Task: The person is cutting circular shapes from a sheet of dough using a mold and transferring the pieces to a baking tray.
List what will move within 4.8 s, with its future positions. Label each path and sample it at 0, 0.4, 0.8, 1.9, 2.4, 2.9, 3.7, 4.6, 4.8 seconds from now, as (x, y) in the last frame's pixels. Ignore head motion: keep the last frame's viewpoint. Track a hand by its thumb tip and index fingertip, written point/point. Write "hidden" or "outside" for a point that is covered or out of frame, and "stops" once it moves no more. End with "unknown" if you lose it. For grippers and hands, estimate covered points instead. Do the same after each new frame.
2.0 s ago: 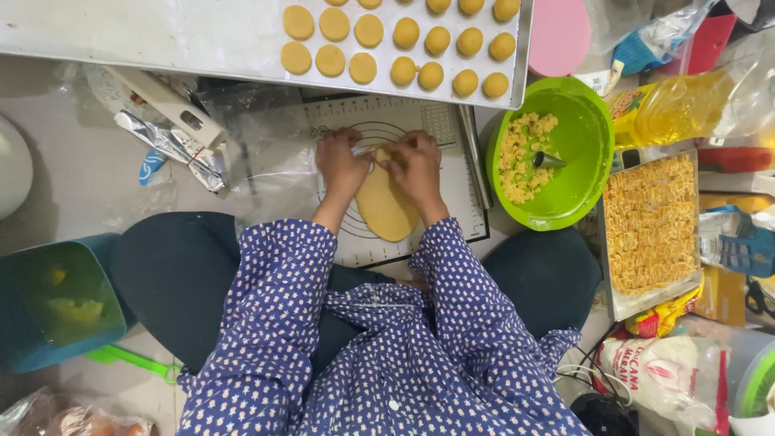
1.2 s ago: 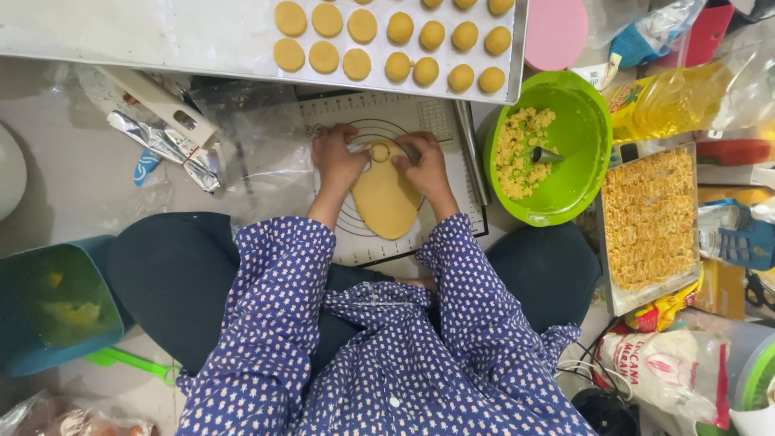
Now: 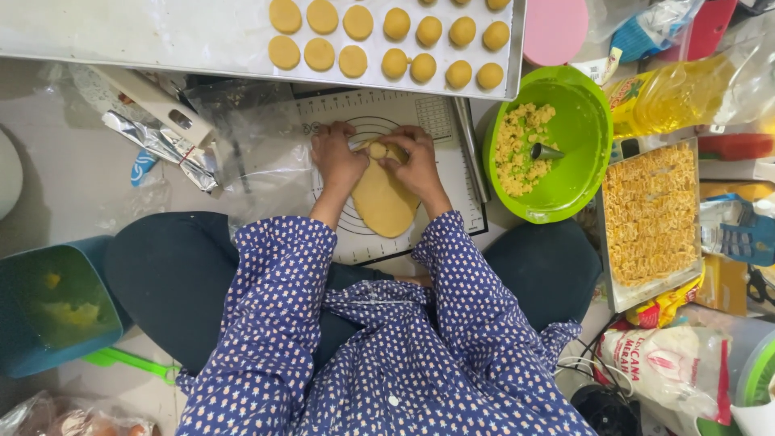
small metal ring cutter: (378, 150) (377, 150) (376, 150) (377, 145) (376, 140) (378, 145) (377, 143) (421, 122) (417, 126)
left hand: (363, 152)/(352, 133) (363, 152)/(352, 133) (364, 149)/(351, 133) (362, 145)/(351, 132) (356, 144)/(353, 130) (348, 138)/(350, 123) stops
right hand: (380, 159)/(379, 136) (379, 160)/(378, 137) (376, 152)/(377, 137) (380, 153)/(384, 135) (385, 137)/(384, 127) (380, 144)/(380, 134) (388, 144)/(383, 135) (376, 151)/(377, 136) (380, 151)/(374, 135)

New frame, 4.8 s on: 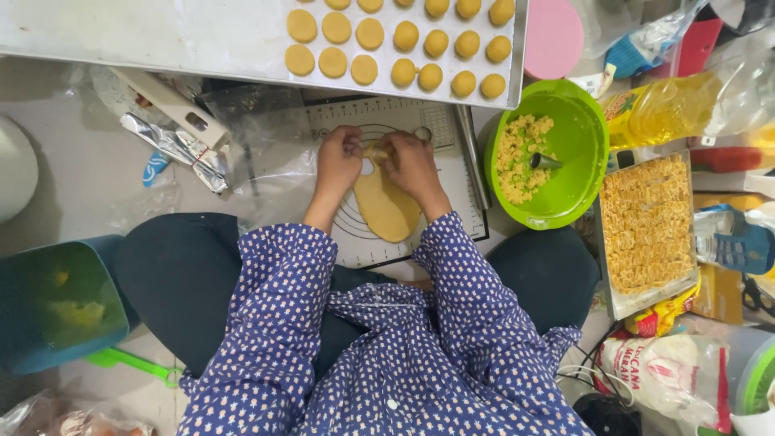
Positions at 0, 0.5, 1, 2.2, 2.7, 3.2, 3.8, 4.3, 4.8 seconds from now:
small metal ring cutter: (421, 134) (421, 134) (421, 134) (421, 134) (414, 150) (401, 170) stops
round dough disc: (377, 153) (385, 163) outside hidden hidden hidden hidden hidden hidden
left hand: (357, 147)/(360, 132) (351, 109)/(357, 90) outside (366, 178)/(370, 165) (359, 167)/(357, 148) (388, 170)/(359, 138) (392, 174)/(356, 134) (391, 173)/(346, 126) (387, 175)/(344, 123)
right hand: (385, 161)/(379, 145) (385, 170)/(383, 154) outside (432, 163)/(423, 135) (414, 159)/(426, 134) (404, 179)/(407, 148) (410, 169)/(406, 163) stops

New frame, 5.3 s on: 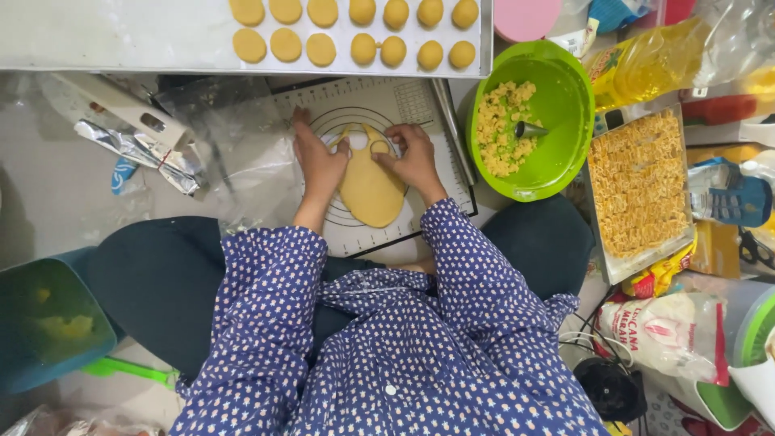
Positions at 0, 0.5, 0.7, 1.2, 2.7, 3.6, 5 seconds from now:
small metal ring cutter: (380, 149) (381, 147) (385, 144) (396, 126) (357, 141) (363, 148) (378, 147)
round dough disc: (380, 149) (381, 147) (385, 144) (396, 126) (354, 141) outside outside
left hand: (346, 140)/(300, 109) (345, 140)/(301, 108) (345, 141)/(303, 108) (345, 138)/(306, 107) (361, 139)/(358, 123) (261, 1)/outside outside
right hand: (375, 156)/(387, 133) (375, 156)/(385, 133) (379, 153)/(388, 129) (410, 116)/(407, 112) (359, 156)/(357, 125) (362, 157)/(367, 143) (375, 158)/(378, 139)

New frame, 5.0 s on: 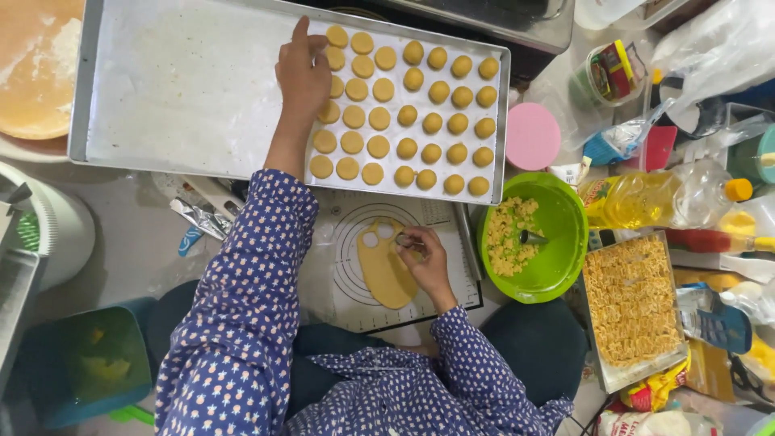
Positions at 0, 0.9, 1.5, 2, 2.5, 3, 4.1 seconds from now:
small metal ring cutter: (403, 240) (434, 236) (372, 253) stops
left hand: (317, 56)/(305, 19) (366, 208)/(365, 187) (352, 247)/(351, 234) (360, 253)/(352, 237) stops
right hand: (399, 248)/(404, 233) (429, 243)/(437, 225) (364, 264)/(371, 245) (368, 263)/(372, 245) (372, 261)/(374, 250) (373, 261)/(376, 254) (371, 262)/(373, 249)

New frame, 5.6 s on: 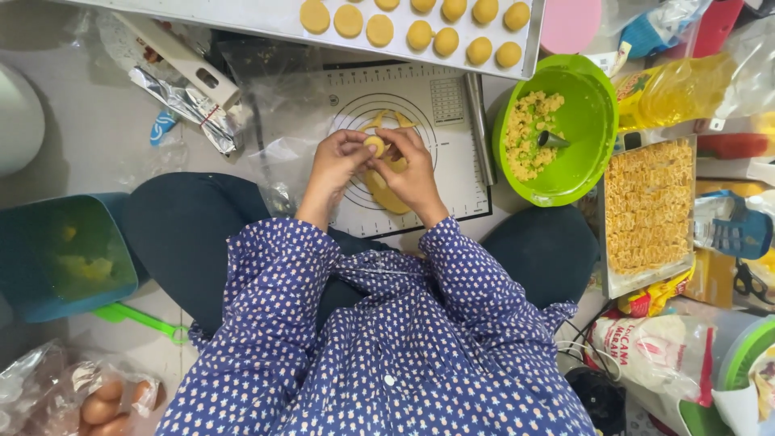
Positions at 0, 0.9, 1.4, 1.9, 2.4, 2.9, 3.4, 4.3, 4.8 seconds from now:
small metal ring cutter: (374, 147) (374, 152) (372, 151) (375, 146) (376, 132) (365, 138) (375, 135) (390, 151) (390, 149)
round dough disc: (374, 147) (373, 153) (370, 151) (375, 147) (347, 131) (284, 12) stops
left hand: (375, 146)/(366, 137) (372, 143)/(370, 132) (380, 155)/(370, 131) (367, 136)/(363, 128) (345, 118)/(347, 112) (286, 1)/outside outside (379, 148)/(355, 117) (378, 153)/(357, 117)
right hand: (370, 161)/(378, 130) (368, 164)/(371, 137) (366, 163)/(371, 138) (370, 157)/(377, 126) (367, 143)/(381, 117) (358, 152)/(364, 128) (369, 149)/(374, 124) (388, 164)/(390, 139) (391, 159)/(392, 139)

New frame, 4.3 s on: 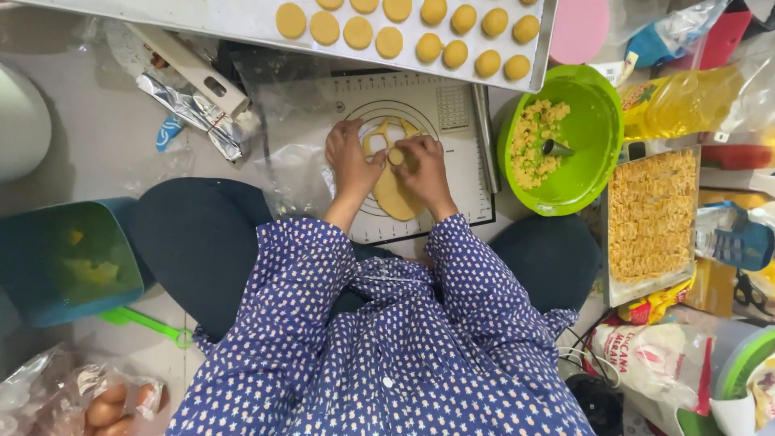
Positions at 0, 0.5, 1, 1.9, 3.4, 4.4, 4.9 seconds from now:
small metal ring cutter: (396, 156) (396, 154) (396, 155) (398, 154) (395, 156) (423, 146) (450, 141)
left hand: (385, 153)/(361, 122) (384, 158)/(363, 122) (384, 158)/(357, 117) (377, 151)/(357, 122) (384, 155)/(351, 112) (373, 150)/(373, 136) (379, 167)/(381, 151)
right hand: (393, 169)/(396, 145) (397, 165)/(398, 145) (403, 153)/(421, 145) (397, 165)/(405, 143) (398, 164)/(399, 147) (429, 149)/(424, 137) (407, 153)/(395, 143)

